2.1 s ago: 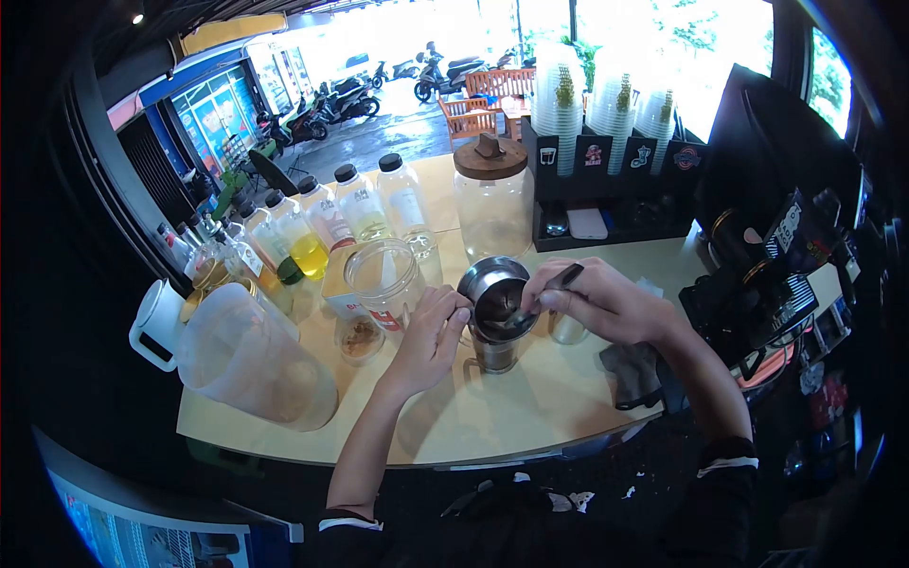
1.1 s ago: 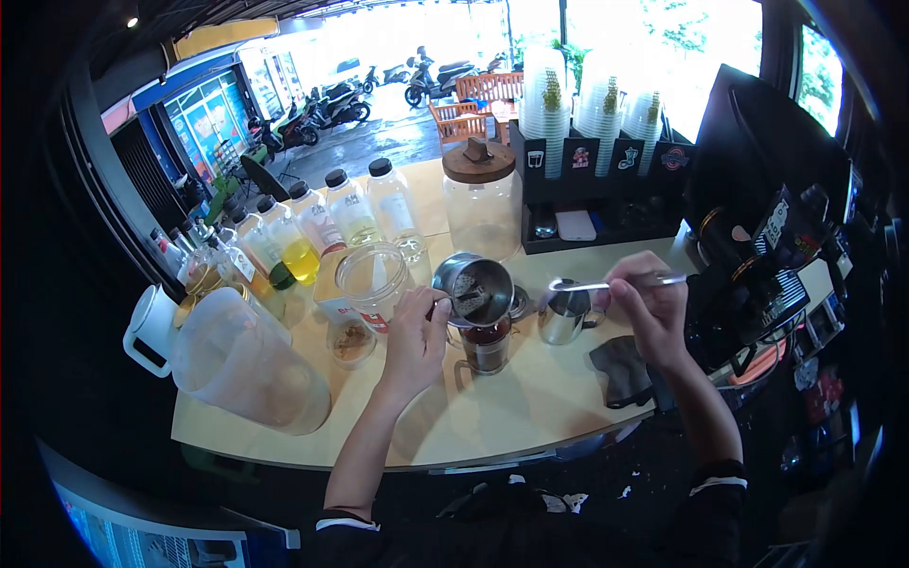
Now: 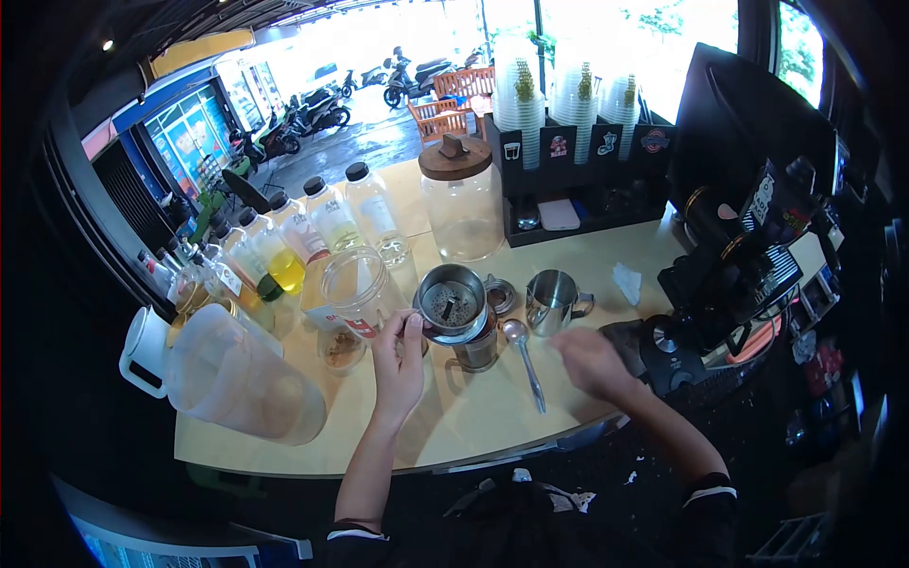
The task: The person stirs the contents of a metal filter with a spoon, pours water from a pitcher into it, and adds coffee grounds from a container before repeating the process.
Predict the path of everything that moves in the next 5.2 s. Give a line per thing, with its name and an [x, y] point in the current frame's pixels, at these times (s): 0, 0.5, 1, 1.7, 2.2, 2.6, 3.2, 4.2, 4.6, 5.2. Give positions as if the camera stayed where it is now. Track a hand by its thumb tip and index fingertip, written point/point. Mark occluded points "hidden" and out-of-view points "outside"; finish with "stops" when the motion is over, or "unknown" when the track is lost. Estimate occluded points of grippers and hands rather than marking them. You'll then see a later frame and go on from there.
metal coffee drip filter: [452, 304] [450, 301] [454, 304] [465, 306] stops
small steel pitcher: [551, 302] [548, 306] [540, 264] [483, 233] [485, 236] [484, 239] [487, 238] [474, 243] [492, 234] [484, 254]
left hand: [415, 311]/[426, 316] [409, 307]/[425, 314] [411, 303]/[428, 309] [424, 289]/[438, 307] [424, 289]/[438, 309] [426, 291]/[439, 310] [432, 296]/[442, 309] [437, 305]/[449, 316] stops
right hand: [564, 353]/[551, 340] [576, 298]/[576, 302] [578, 237]/[582, 241] [510, 201]/[526, 202] [505, 212]/[523, 205] [502, 216]/[524, 208] [499, 216]/[526, 206] [480, 215]/[510, 204] [489, 210]/[516, 199] [492, 229]/[503, 212]

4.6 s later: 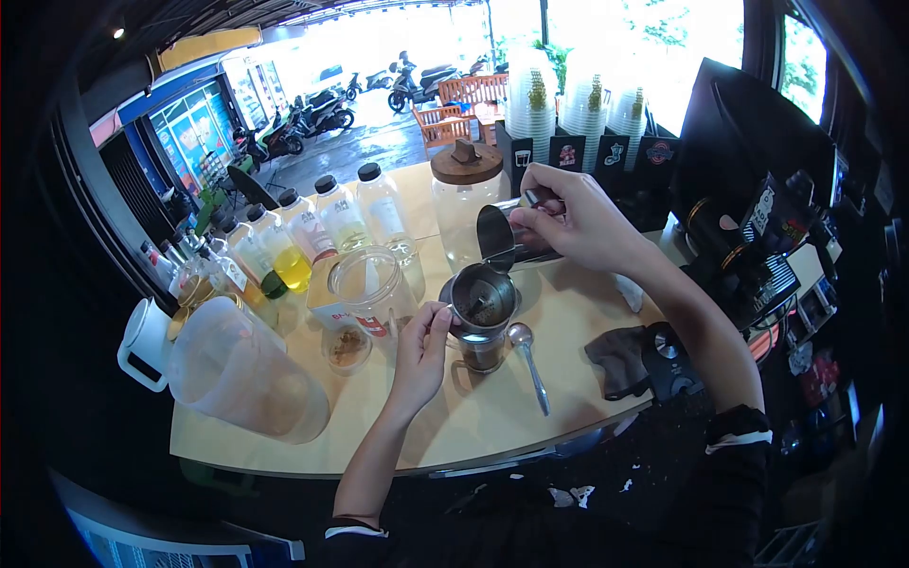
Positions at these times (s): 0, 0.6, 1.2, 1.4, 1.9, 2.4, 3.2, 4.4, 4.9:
metal coffee drip filter: [480, 302] [478, 301] [468, 297] [470, 296] [466, 294] [462, 297] [470, 301] [478, 311] [479, 311]
small steel pitcher: [517, 234] [505, 252] [526, 250] [520, 258] [553, 255] [577, 306] [563, 310] stops
left hand: [446, 305]/[458, 316] [451, 309]/[456, 314] [443, 311]/[446, 313] [445, 310]/[447, 311] [435, 294]/[440, 300] [424, 297]/[438, 305] [424, 296]/[442, 304] [435, 306]/[447, 311] [387, 334]/[337, 305]
right hand: [508, 213]/[534, 203] [512, 232]/[521, 215] [532, 228]/[548, 219] [530, 234]/[545, 223] [562, 227]/[584, 232] [596, 285]/[602, 294] [589, 320]/[602, 307] [560, 357]/[566, 341] [541, 324]/[544, 315]

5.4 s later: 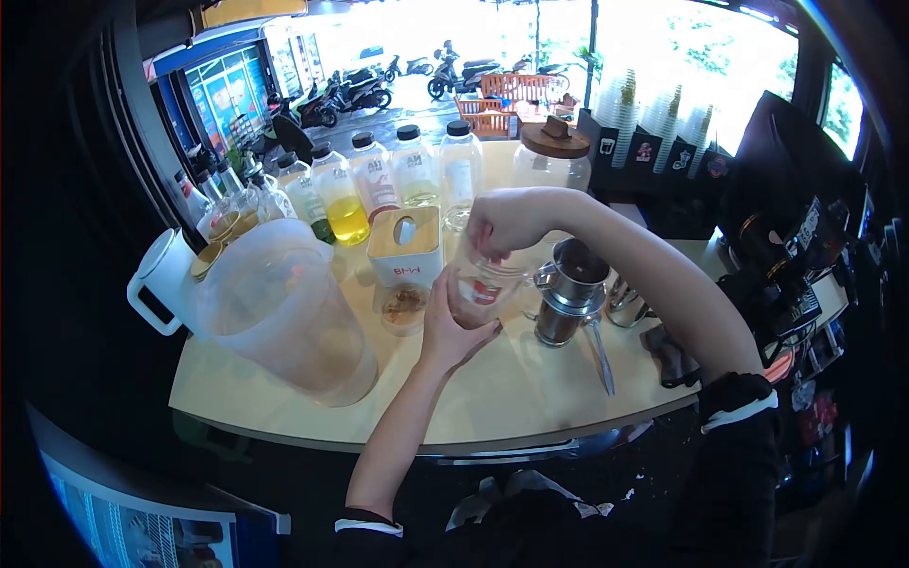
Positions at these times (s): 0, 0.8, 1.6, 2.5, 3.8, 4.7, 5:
white plastic spoon: hidden hidden [517, 250] [524, 250] [624, 248] [623, 263] [621, 263]
left hand: [495, 321]/[449, 262] [495, 323]/[450, 259] [492, 322]/[442, 264] [498, 325]/[446, 268] [505, 331]/[464, 276] stops
right hand: [480, 251]/[475, 248] [509, 269]/[509, 269] [553, 230]/[539, 233] [570, 236]/[558, 238] [655, 257]/[652, 248] [665, 274]/[662, 266] [667, 278]/[662, 270]

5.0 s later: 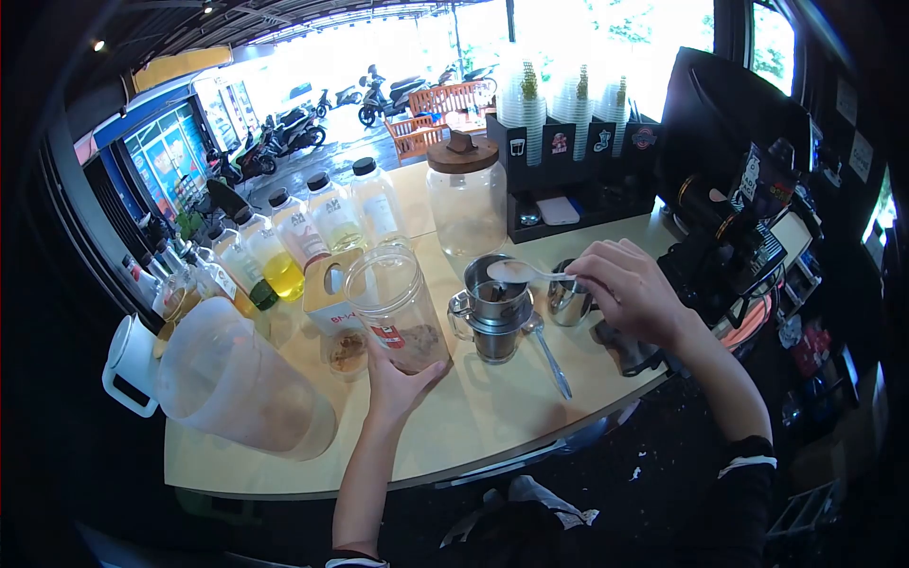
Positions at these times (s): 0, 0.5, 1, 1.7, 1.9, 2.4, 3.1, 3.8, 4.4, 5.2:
small steel pitcher: [570, 295] [570, 295] [570, 295] [573, 293] [576, 287] [582, 239] [533, 226] [528, 220] [519, 215] [540, 206]
clear coffee jar with red label: [398, 310] [401, 307] [390, 301] [385, 293] stops
white plastic spoon: [531, 274] [437, 240] hidden hidden hidden hidden hidden hidden hidden hidden
left hand: [443, 361]/[389, 313] [442, 362]/[383, 317] [429, 356]/[363, 312] [496, 317]/[448, 274] [507, 319]/[456, 271] [498, 327]/[460, 283] [503, 326]/[450, 276] stops
right hand: [585, 277]/[578, 270] [509, 239]/[490, 233] [434, 266]/[408, 252] [595, 292]/[595, 297] [598, 282]/[596, 287] [603, 212]/[605, 213] [537, 207]/[551, 198] [531, 202]/[543, 189] [522, 198]/[534, 186] [543, 185]/[555, 176]

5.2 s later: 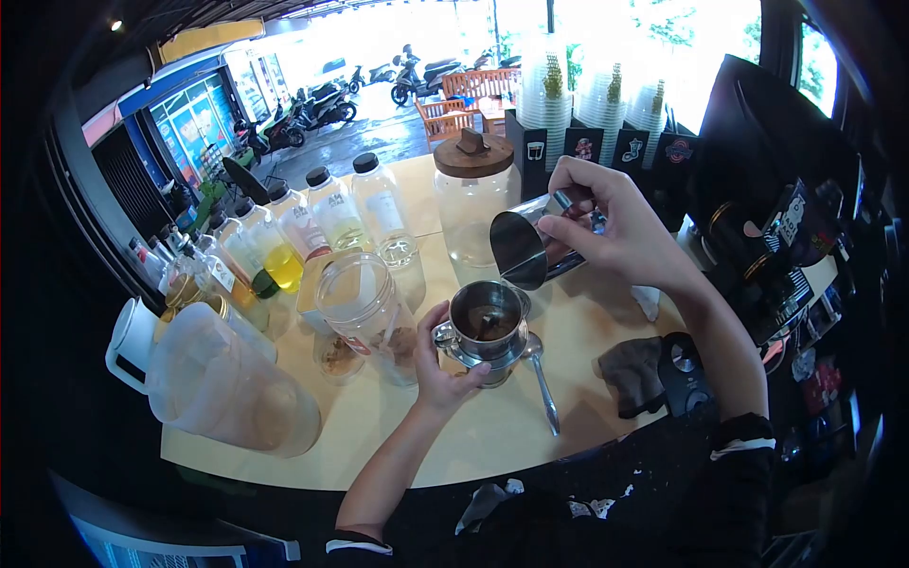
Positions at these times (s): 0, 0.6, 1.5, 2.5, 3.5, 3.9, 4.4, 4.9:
metal spoon: [543, 383] [543, 383] [543, 383] [543, 383] [543, 383] [544, 384] [589, 354] [530, 311]
small steel pitcher: [538, 243] [501, 269] [524, 245] [498, 258] [576, 314] [579, 298] stops
right hand: [544, 217]/[561, 207] [507, 248]/[527, 227] [525, 227]/[546, 212] [498, 243]/[516, 225] [606, 298]/[613, 306] [561, 395]/[546, 390] [599, 351]/[595, 347] [529, 329]/[518, 308]

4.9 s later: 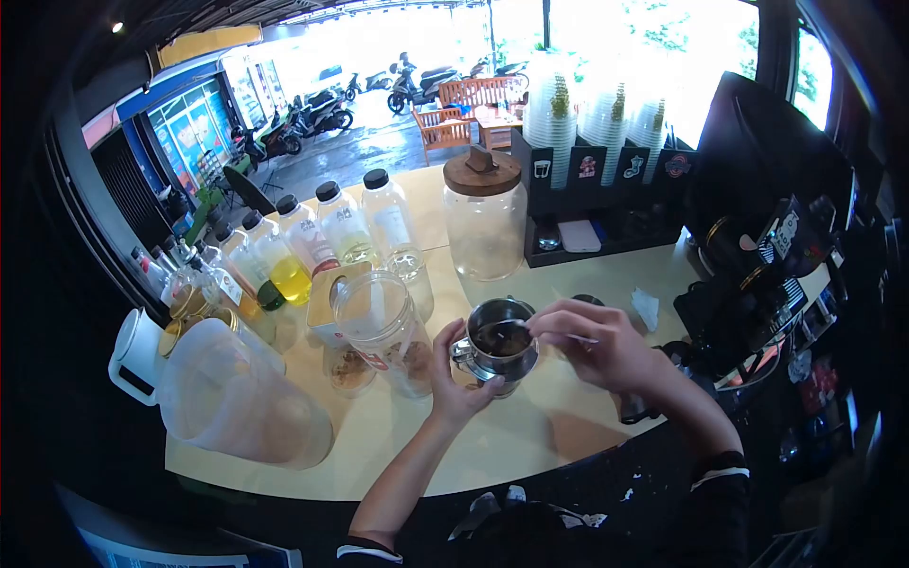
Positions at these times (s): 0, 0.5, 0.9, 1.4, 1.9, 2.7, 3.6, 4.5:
left hand: [508, 374]/[457, 316] [508, 376]/[459, 317] [504, 375]/[456, 316] [501, 373]/[457, 319] [531, 356]/[467, 289] [517, 370]/[493, 271] [520, 371]/[467, 292] [526, 364]/[457, 295]
right hand: [545, 345]/[536, 327] [535, 347]/[526, 331] [535, 355]/[531, 338] [552, 358]/[547, 342] [546, 362]/[537, 346] [548, 355]/[541, 339] [546, 360]/[540, 344] [542, 354]/[533, 341]

